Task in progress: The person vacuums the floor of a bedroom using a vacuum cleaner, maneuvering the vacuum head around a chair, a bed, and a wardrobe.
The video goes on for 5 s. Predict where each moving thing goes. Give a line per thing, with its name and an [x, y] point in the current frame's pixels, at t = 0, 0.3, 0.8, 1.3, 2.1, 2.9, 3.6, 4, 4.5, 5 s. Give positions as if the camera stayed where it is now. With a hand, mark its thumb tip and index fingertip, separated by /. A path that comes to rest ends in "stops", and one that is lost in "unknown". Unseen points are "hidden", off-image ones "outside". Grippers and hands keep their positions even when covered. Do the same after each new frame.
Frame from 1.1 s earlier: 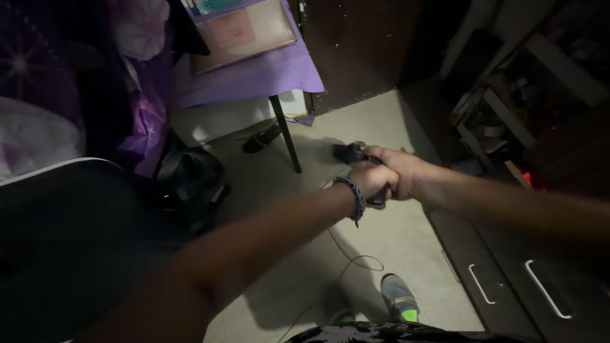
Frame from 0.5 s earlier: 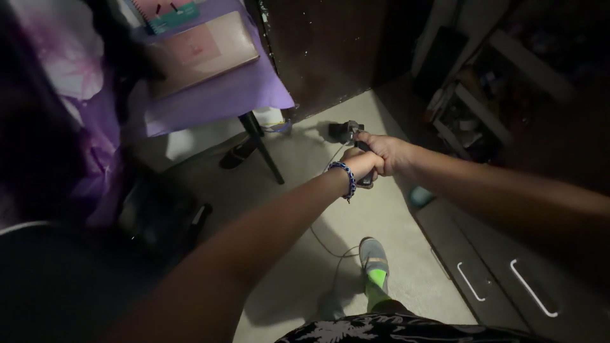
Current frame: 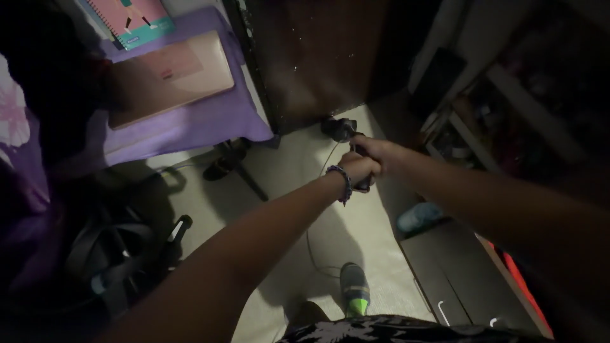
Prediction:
black corded stick vacuum cleaner: [351, 136] [354, 136] [374, 153] [388, 152] [383, 172] [323, 194] [293, 212] [284, 294] outside outside
left hand: [377, 172]/[375, 172] [373, 177]/[372, 176] [369, 200]/[365, 199] [378, 195]/[374, 194] [371, 224]/[371, 219] [290, 229]/[291, 220] [265, 250]/[262, 240] outside outside outside
right hand: [352, 141]/[348, 157] [352, 143]/[347, 155] [377, 158]/[361, 168] [387, 156]/[369, 171] [374, 183]/[363, 192] [320, 181]/[309, 188] [300, 198]/[293, 206] [288, 266]/[284, 272] [303, 328]/[303, 338] [323, 311]/[324, 316]

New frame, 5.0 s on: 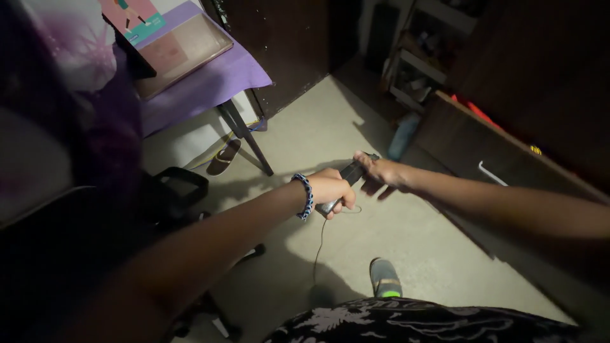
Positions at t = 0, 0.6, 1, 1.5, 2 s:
black corded stick vacuum cleaner: [352, 172] [330, 226] [384, 235] [431, 222] [473, 236]
left hand: [351, 204]/[345, 202] [287, 265]/[289, 251] [341, 268]/[348, 253] [381, 230]/[397, 225] [423, 225]/[440, 220]
right hand: [359, 157]/[360, 173] [345, 235]/[342, 232] [386, 241]/[388, 233] [423, 229]/[432, 225] [460, 245]/[468, 241]

